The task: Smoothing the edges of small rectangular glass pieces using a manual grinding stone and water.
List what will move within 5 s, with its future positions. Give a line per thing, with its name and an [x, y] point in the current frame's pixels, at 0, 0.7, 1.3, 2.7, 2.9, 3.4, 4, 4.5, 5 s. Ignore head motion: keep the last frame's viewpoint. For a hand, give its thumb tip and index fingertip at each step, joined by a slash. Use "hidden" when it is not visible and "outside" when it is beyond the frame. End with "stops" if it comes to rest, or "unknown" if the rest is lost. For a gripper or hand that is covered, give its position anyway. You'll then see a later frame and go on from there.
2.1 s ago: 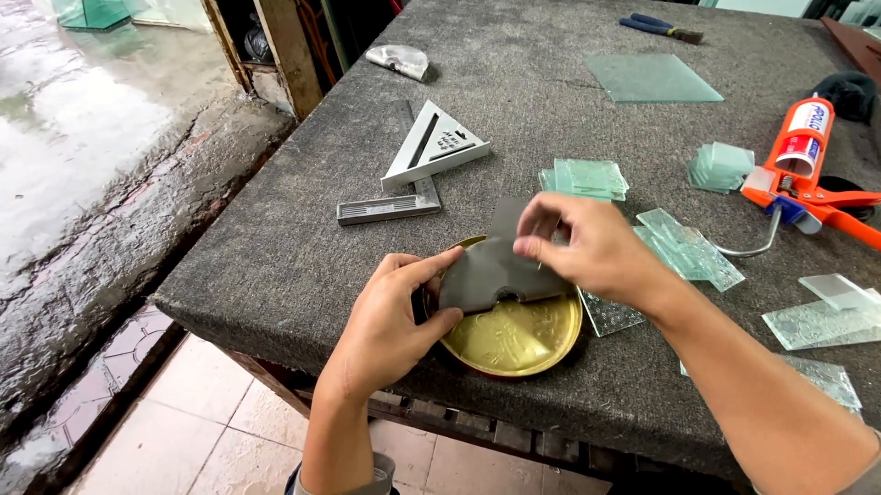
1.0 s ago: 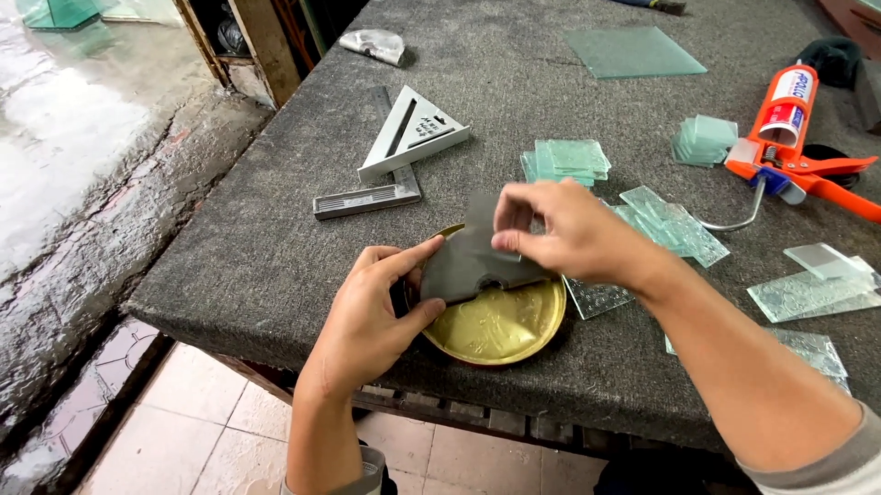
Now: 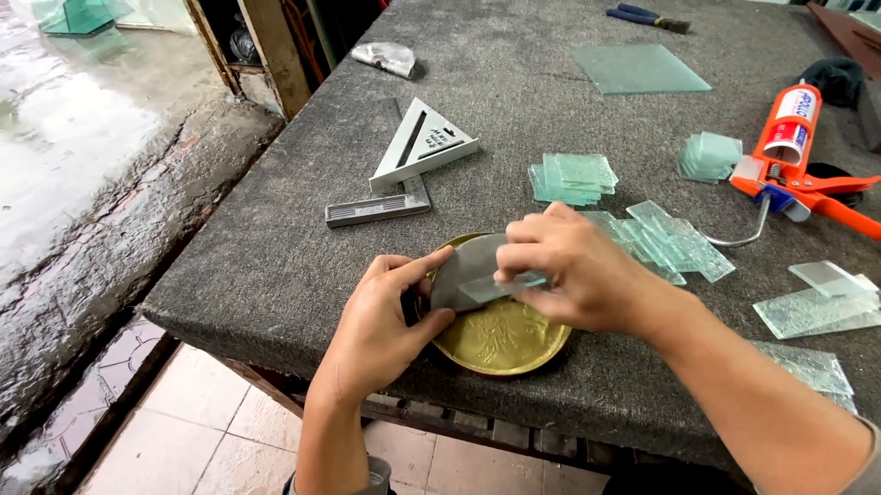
small rectangular glass piece: [504, 282] [507, 240] [498, 259] [510, 268] [513, 267] [515, 247] [499, 262] [510, 240] [514, 237]
right hand: [508, 276]/[510, 277] [492, 244]/[496, 226] [496, 246]/[494, 241] [501, 279]/[512, 276] [502, 282]/[516, 276] [503, 249]/[504, 237] [490, 251]/[485, 218] [496, 252]/[496, 215] [500, 250]/[498, 212]

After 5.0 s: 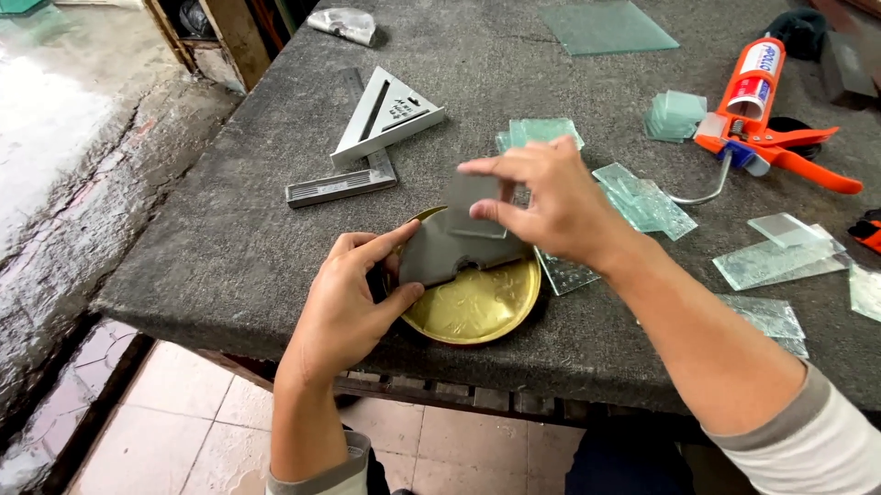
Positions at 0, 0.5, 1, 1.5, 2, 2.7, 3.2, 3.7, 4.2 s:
small rectangular glass piece: [479, 205] [490, 197] [476, 188] [484, 195] [501, 169] [481, 272] [576, 143] [500, 196] [475, 201]
right hand: [464, 218]/[462, 180] [472, 206]/[480, 192] [478, 204]/[478, 185] [474, 208]/[457, 165] [486, 185]/[485, 167] [481, 272]/[478, 262] [563, 123]/[570, 121] [500, 201]/[504, 175] [472, 220]/[494, 195]

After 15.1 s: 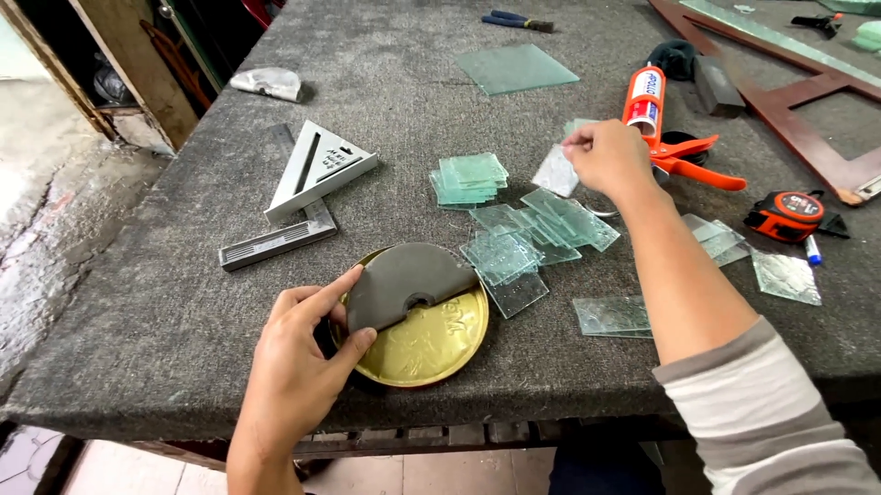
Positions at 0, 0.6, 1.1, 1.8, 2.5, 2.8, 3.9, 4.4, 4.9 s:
small rectangular glass piece: [476, 169] [473, 173] [439, 174] [404, 261] [405, 257] [402, 254] [416, 293] [428, 276] [412, 240]
right hand: [569, 149]/[562, 151] [479, 197]/[465, 155] [451, 177]/[432, 176] [404, 253]/[386, 232] [405, 255]/[387, 238] [405, 260]/[391, 237] [415, 284]/[430, 288] [414, 285]/[422, 280] [400, 262]/[387, 232]

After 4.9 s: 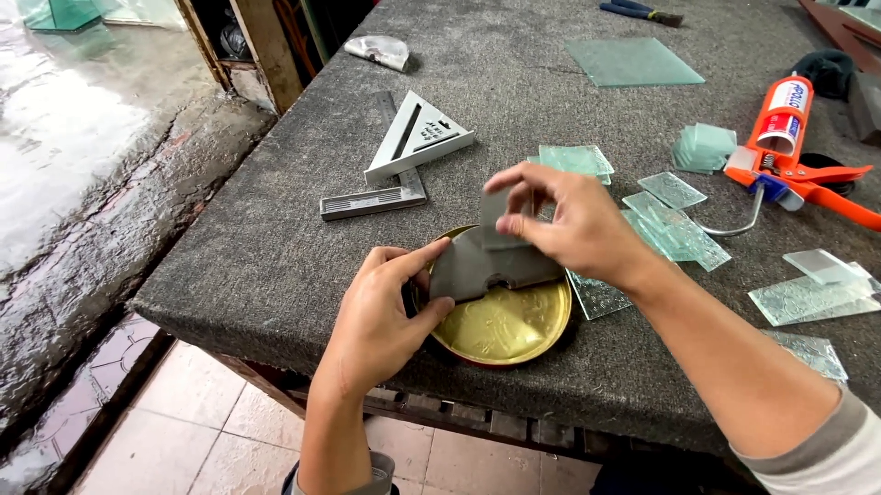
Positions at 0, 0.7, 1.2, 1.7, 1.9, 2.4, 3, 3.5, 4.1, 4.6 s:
small rectangular glass piece: [508, 220] [507, 215] [509, 213] [511, 211] [512, 210] [491, 220] [479, 248] [498, 269] [502, 283] [515, 197]

